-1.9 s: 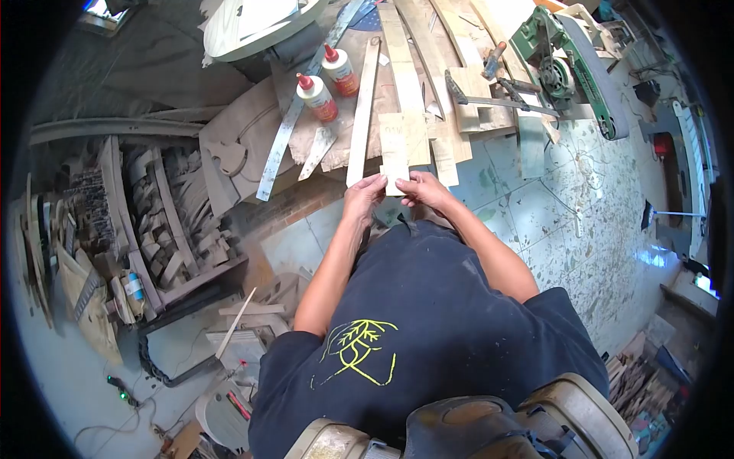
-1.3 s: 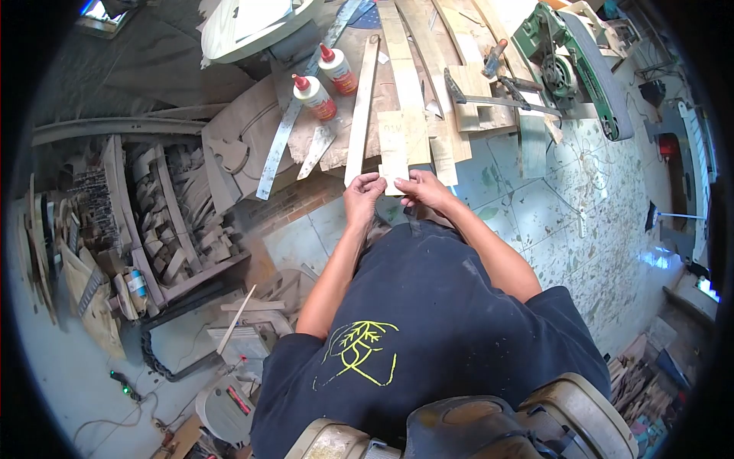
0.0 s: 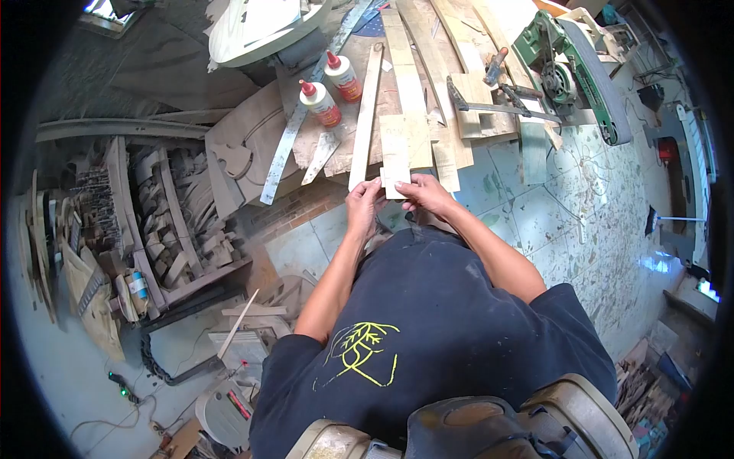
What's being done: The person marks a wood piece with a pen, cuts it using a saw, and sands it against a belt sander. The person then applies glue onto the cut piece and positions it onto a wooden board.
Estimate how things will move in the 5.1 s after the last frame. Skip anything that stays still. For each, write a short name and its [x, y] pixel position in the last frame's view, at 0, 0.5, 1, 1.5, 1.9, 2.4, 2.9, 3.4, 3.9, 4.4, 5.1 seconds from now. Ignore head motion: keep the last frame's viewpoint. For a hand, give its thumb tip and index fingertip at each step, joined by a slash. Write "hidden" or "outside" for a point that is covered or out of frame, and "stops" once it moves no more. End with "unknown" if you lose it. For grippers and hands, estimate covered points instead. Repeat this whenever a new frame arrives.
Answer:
long wooden guitar neck with angled headstock: [408, 100] [403, 97] [403, 93] [399, 91] [398, 93] [400, 92] [400, 93] [398, 94] [400, 94] [399, 93] [395, 87]
left hand: [375, 180]/[380, 185] [405, 193]/[372, 178] [397, 196]/[372, 173] [390, 193]/[389, 171] [398, 196]/[385, 171] [385, 174]/[379, 172] [387, 169]/[383, 168] [382, 168]/[378, 166] [390, 169]/[382, 168] [388, 169]/[390, 176] [384, 174]/[375, 172]
right hand: [397, 184]/[399, 190] [386, 181]/[386, 189] [384, 179]/[381, 188] [398, 177]/[401, 182] [397, 170]/[388, 177] [397, 169]/[391, 178] [401, 167]/[393, 177] [409, 168]/[406, 170] [394, 185]/[400, 163] [389, 185]/[395, 164] [385, 183]/[383, 165]

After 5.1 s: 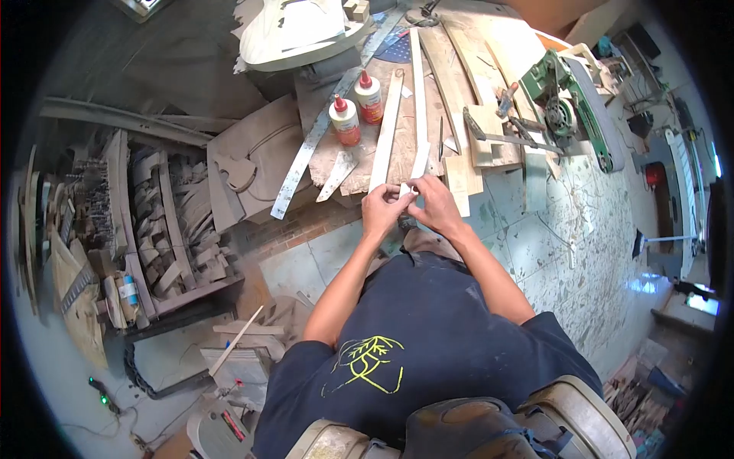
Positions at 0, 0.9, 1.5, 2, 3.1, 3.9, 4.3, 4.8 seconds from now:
small pale wood block: [406, 190] [363, 209] [364, 199] [354, 208] [358, 224] [390, 260] [375, 269] [377, 261]
white glue bottle with red cap: [345, 122] [342, 115] [360, 109] [357, 121] stops
white glue bottle with red cap: [369, 98] [369, 98] [369, 98] [369, 98] [439, 79] [473, 232] [445, 240] [442, 230]
left hand: [412, 194]/[401, 193] [356, 212]/[365, 206] [357, 201]/[365, 196] [350, 215]/[356, 203] [353, 231]/[359, 220] [382, 267]/[395, 260] [366, 278]/[381, 263] [367, 270]/[381, 255]
right hand: [413, 203]/[412, 185] [338, 130]/[343, 105] [362, 127]/[360, 94] [363, 138]/[362, 112] [439, 101]/[424, 67] [474, 240]/[442, 230] [441, 240]/[414, 240] [433, 233]/[414, 229]

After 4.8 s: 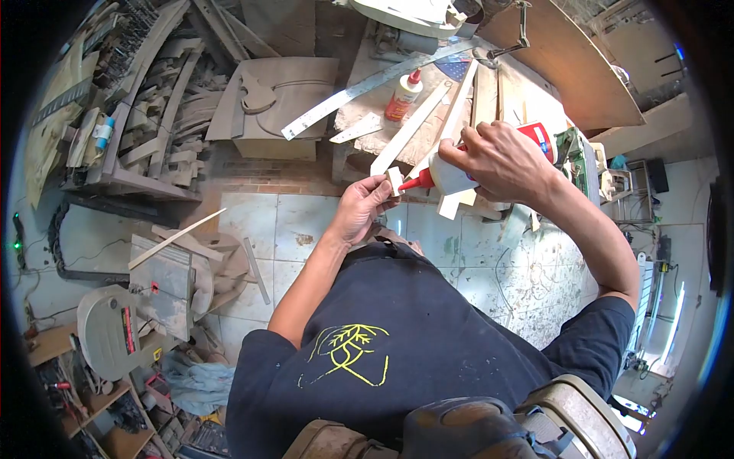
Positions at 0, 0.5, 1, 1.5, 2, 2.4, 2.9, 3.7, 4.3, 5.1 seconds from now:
small pale wood block: [396, 181] [400, 182] [403, 180] [401, 177] [405, 169] [406, 153] [386, 135] [361, 129] [368, 145] [349, 165]
white glue bottle with red cap: [477, 162] [480, 159] [480, 152] [477, 145] [480, 132] [482, 109] [456, 68] [428, 76] stops
left hand: [385, 182]/[398, 180] [391, 183]/[401, 180] [395, 182]/[404, 179] [393, 178]/[400, 175] [398, 172]/[405, 167] [400, 153]/[407, 149] [383, 138]/[387, 134] [353, 133]/[363, 126] [354, 146]/[373, 147] [334, 172]/[354, 162]
right hand: [470, 161]/[459, 148] [474, 163]/[459, 145] [484, 159]/[459, 139] [483, 152]/[459, 132] [485, 138]/[462, 121] [488, 120]/[470, 98] [450, 73]/[456, 56] [459, 80]/[461, 72] [397, 183]/[375, 149] [377, 206]/[355, 153]

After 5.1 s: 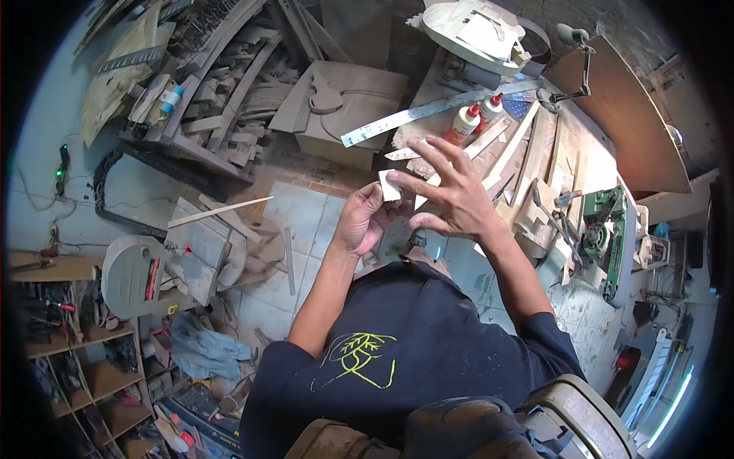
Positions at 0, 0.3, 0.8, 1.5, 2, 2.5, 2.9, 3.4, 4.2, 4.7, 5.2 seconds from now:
small pale wood block: [390, 185] [396, 195] [399, 192] [385, 186] [387, 184] [393, 177] [391, 152] [430, 146] [463, 193] [472, 199] [469, 201]
left hand: [376, 187]/[396, 183] [380, 193]/[403, 190] [383, 196]/[405, 190] [376, 195]/[392, 180] [378, 194]/[395, 184] [383, 184]/[397, 177] [384, 156]/[393, 146] [424, 150]/[431, 144] [466, 197]/[458, 193] [474, 204]/[467, 193] [473, 205]/[468, 194]
right hand: [406, 227]/[396, 175] [412, 232]/[395, 179] [421, 229]/[409, 159] [415, 248]/[400, 199] [403, 239]/[392, 186] [415, 212]/[406, 156] [427, 216]/[420, 170] [455, 183]/[454, 140] [520, 236]/[525, 229] [526, 245]/[527, 240] [537, 246]/[535, 240]

